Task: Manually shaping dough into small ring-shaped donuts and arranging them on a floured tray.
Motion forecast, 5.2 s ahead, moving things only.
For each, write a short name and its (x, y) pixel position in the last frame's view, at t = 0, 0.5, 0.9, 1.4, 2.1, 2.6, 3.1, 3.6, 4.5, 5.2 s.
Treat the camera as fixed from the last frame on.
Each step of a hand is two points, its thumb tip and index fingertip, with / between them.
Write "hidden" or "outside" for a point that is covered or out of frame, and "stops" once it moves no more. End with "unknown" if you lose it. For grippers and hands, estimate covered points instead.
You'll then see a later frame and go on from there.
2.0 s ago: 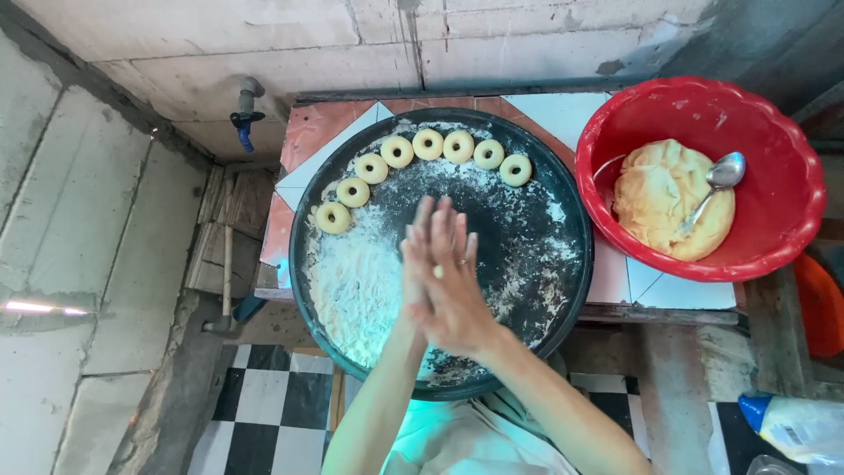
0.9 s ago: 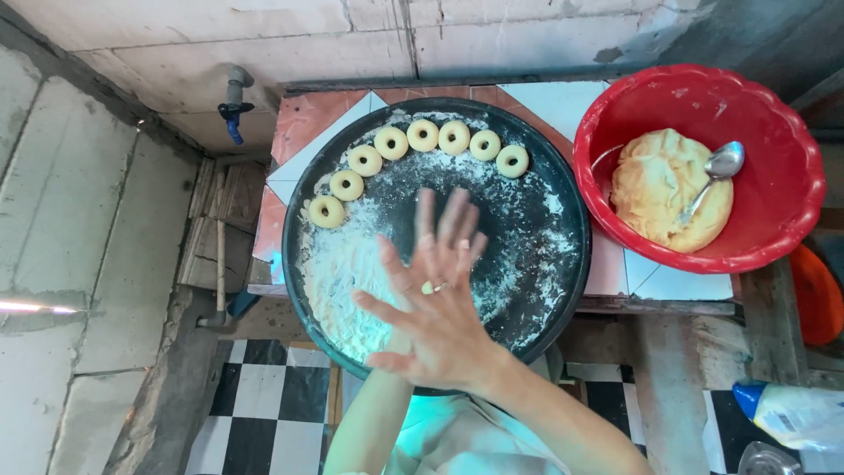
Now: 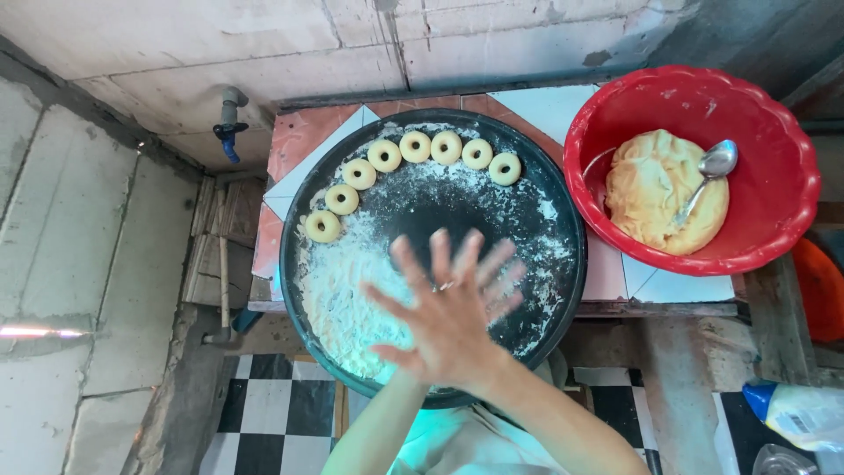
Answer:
small pale dough ball: (432, 294) (450, 281) (459, 285) (434, 291) (439, 293) (413, 301) hidden hidden (436, 300) (432, 299)
left hand: (374, 264)/(435, 219) (455, 274)/(491, 255) (450, 292)/(463, 243) (390, 272)/(389, 208) (339, 283)/(417, 221) (332, 262)/(390, 198) (401, 286)/(438, 233) (401, 304)/(403, 232) (388, 278)/(378, 212) (330, 279)/(405, 214)
right hand: (371, 356)/(366, 283) (419, 265)/(427, 199) (429, 265)/(441, 198) (408, 302)/(420, 228) (409, 292)/(424, 213) (375, 356)/(364, 281) (381, 330)/(370, 267) (431, 276)/(443, 207) (427, 300)/(436, 237) (406, 301)/(427, 228)

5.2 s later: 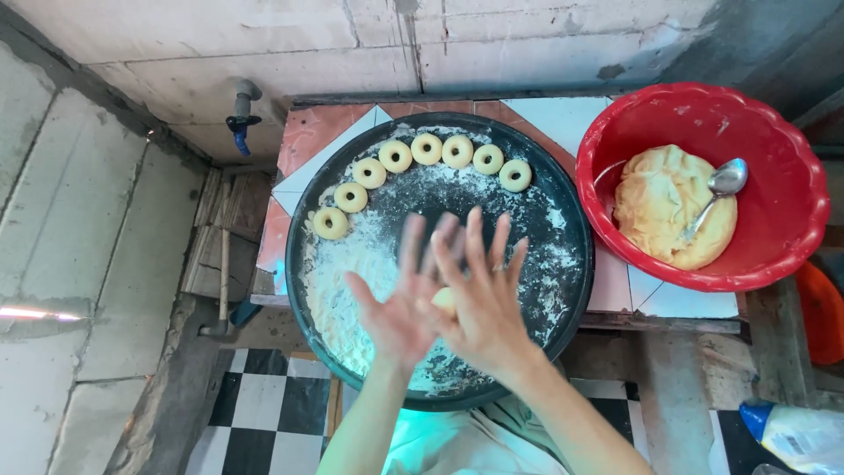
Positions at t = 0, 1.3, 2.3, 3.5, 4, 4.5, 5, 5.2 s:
small pale dough ball: (444, 301) (447, 303) (441, 314) (435, 319) (434, 315) (434, 312) stops
left hand: (343, 276)/(420, 215) (373, 256)/(428, 205) (413, 262)/(457, 216) (405, 264)/(437, 213) (436, 278)/(461, 234) (445, 291)/(473, 251) (342, 272)/(410, 205) (408, 284)/(466, 227)
right hand: (419, 301)/(443, 229) (414, 298)/(452, 225) (406, 361)/(410, 284) (429, 296)/(463, 228) (417, 338)/(432, 273) (426, 295)/(443, 229) (394, 310)/(422, 230) (394, 330)/(397, 261)

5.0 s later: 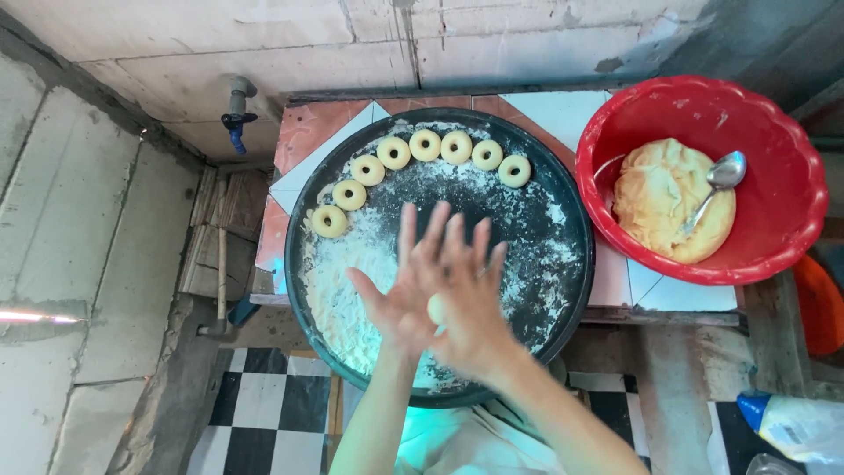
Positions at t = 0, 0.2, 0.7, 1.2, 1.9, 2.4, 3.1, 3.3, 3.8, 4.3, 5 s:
small pale dough ball: (438, 309) (439, 306) (442, 300) (430, 310) (429, 301) (465, 301) (458, 328) (459, 330) (463, 336) (466, 342) (452, 322)
left hand: (345, 272)/(412, 203) (412, 283)/(469, 225) (331, 273)/(405, 206) (414, 266)/(433, 213) (376, 257)/(393, 201) (475, 337)/(462, 216) (501, 370)/(466, 234) outside/(568, 337) (534, 442)/(504, 296) (500, 364)/(469, 260) (464, 313)/(451, 240)
right hand: (399, 310)/(425, 229) (398, 330)/(400, 260) (410, 305)/(424, 236) (438, 291)/(445, 231) (432, 334)/(421, 255) (542, 270)/(488, 223) (512, 291)/(457, 258) (544, 278)/(493, 231) (532, 312)/(485, 260) (543, 291)/(507, 240) (472, 320)/(439, 278)

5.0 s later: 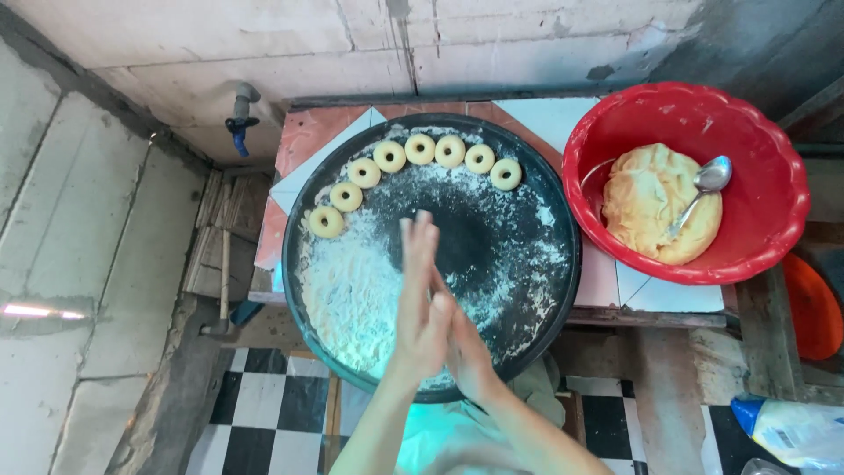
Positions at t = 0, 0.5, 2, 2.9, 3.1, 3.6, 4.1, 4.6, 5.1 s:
small pale dough ball: (436, 311) (429, 298) (416, 296) (418, 308) (432, 301) (409, 308) (423, 302) (437, 297) (452, 291)
left hand: (442, 298)/(432, 230) (414, 263)/(426, 229) (356, 254)/(408, 200) (386, 255)/(427, 205) (349, 274)/(423, 218) (332, 261)/(378, 201) (361, 254)/(409, 205) (416, 283)/(427, 218) (440, 285)/(439, 223)
right hand: (456, 309)/(427, 271) (446, 296)/(429, 239) (367, 366)/(361, 297) (423, 337)/(412, 261) (421, 277)/(439, 206) (368, 356)/(366, 286) (365, 357)/(357, 293) (423, 274)/(426, 213) (435, 264)/(455, 203)

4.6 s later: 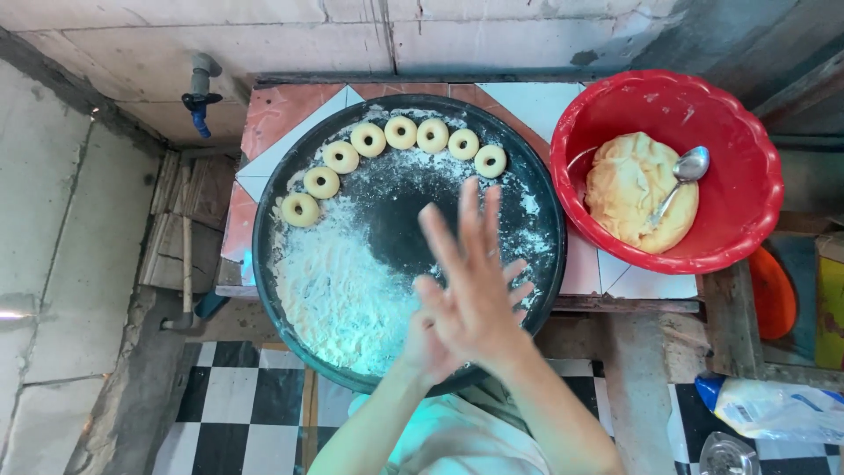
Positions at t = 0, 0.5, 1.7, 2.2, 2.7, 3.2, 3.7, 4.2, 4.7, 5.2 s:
small pale dough ball: (430, 296) (447, 289) (424, 295) (443, 287) (462, 278) (450, 274) (437, 271) (430, 271) (424, 271) (417, 271)
left hand: (407, 281)/(416, 210) (434, 284)/(431, 216) (334, 255)/(399, 196) (399, 258)/(405, 196) (489, 300)/(466, 221) (538, 349)/(517, 250) (463, 262)/(431, 195) (502, 329)/(492, 262) (508, 336)/(493, 256) (436, 256)/(411, 187)
right hand: (416, 272)/(421, 207) (429, 261)/(451, 196) (396, 299)/(412, 230) (445, 271)/(445, 209) (520, 214)/(451, 192) (478, 246)/(430, 230) (457, 275)/(427, 265) (497, 217)/(443, 198) (467, 257)/(428, 224) (442, 261)/(394, 241)

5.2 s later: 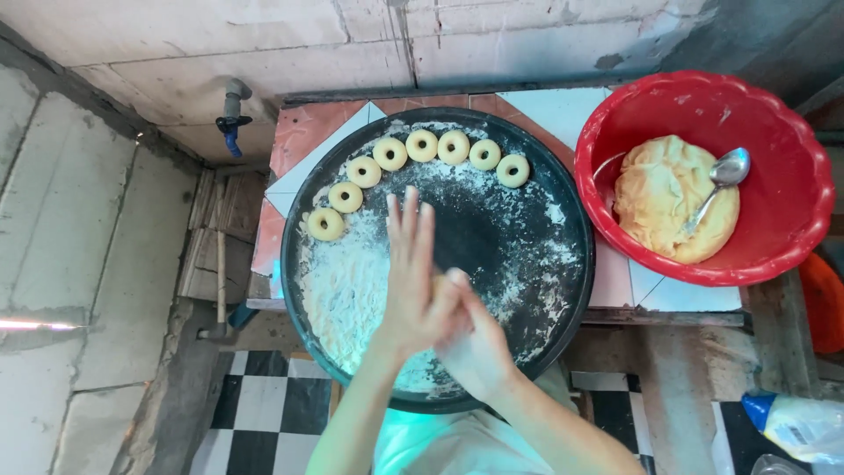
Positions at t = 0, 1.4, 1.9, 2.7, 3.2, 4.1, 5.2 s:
small pale dough ball: (439, 286) (439, 315) (441, 319) (430, 313) (439, 313) (430, 310) (405, 335)
left hand: (457, 272)/(431, 204) (381, 265)/(436, 228) (383, 264)/(449, 229) (365, 252)/(431, 220) (374, 270)/(443, 228) (356, 267)/(417, 227) (329, 298)/(412, 234)
right hand: (464, 276)/(416, 256) (478, 269)/(477, 188) (411, 268)/(421, 212) (427, 325)/(428, 295) (455, 255)/(459, 211) (422, 322)/(422, 290) (430, 322)/(418, 312)

